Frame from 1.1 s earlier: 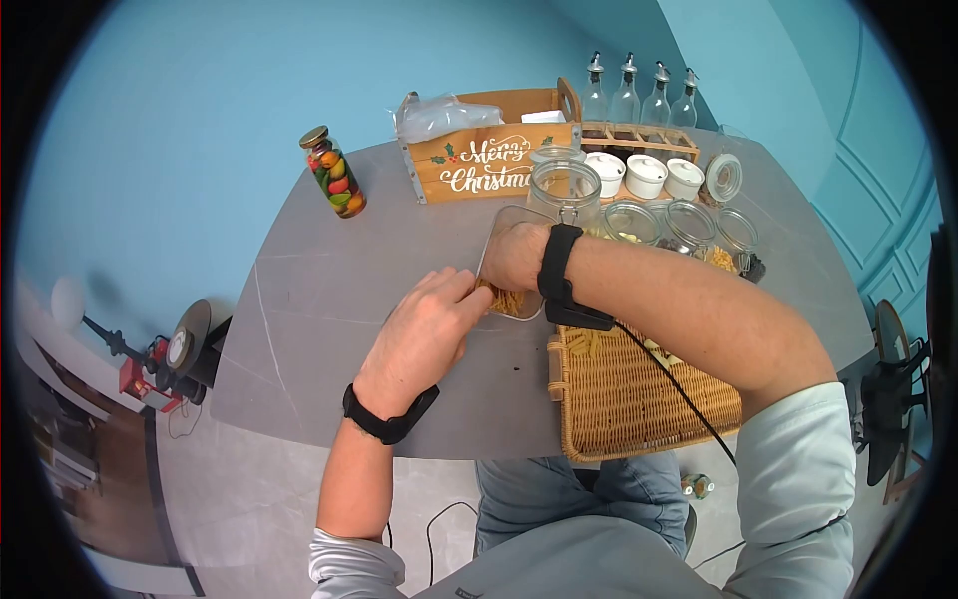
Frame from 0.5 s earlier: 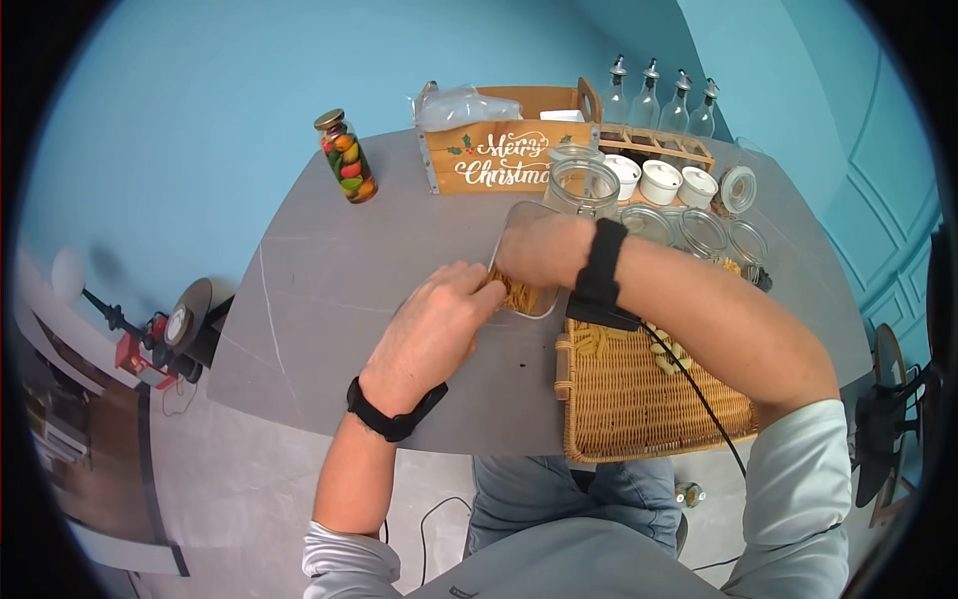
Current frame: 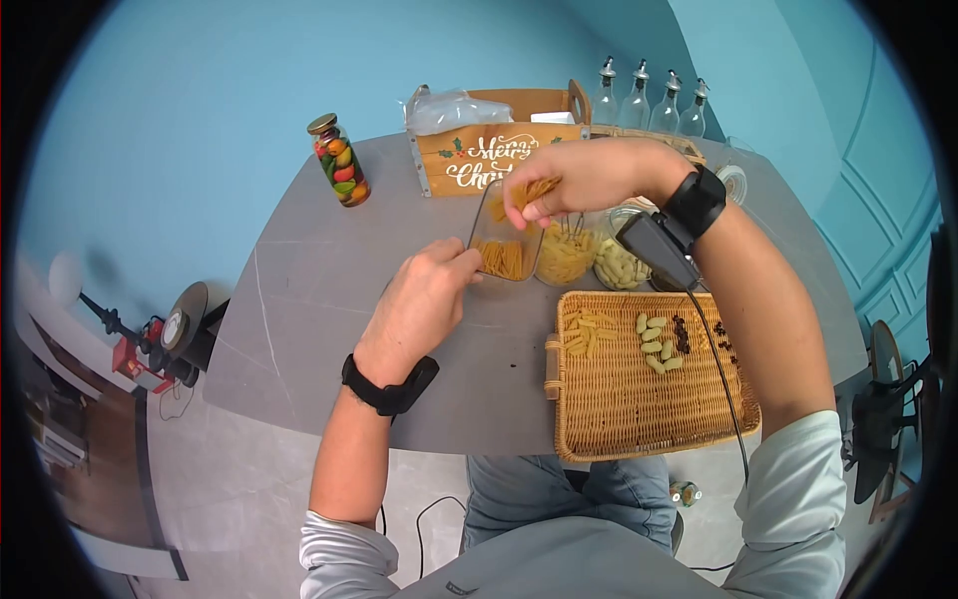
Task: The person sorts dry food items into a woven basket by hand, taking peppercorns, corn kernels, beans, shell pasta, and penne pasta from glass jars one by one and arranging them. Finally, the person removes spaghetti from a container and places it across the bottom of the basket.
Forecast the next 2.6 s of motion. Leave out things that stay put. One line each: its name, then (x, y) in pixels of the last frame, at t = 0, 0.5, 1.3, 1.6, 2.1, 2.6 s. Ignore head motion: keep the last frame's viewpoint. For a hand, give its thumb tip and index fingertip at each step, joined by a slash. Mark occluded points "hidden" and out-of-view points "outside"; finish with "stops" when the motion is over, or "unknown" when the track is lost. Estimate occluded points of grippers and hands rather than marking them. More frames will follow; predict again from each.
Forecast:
bunch of dry spaghetti: (527, 196) (614, 177) (667, 401) (642, 426) stops
left hand: (470, 275)/(471, 268) (467, 225)/(464, 216) (637, 412)/(640, 387) (613, 438)/(623, 416) (611, 446)/(628, 415) (611, 446)/(634, 419)
right hand: (533, 215)/(533, 221) (625, 188)/(621, 193) (675, 420)/(662, 417) (690, 433)/(659, 428) (684, 435)/(681, 415) (683, 428)/(685, 419)

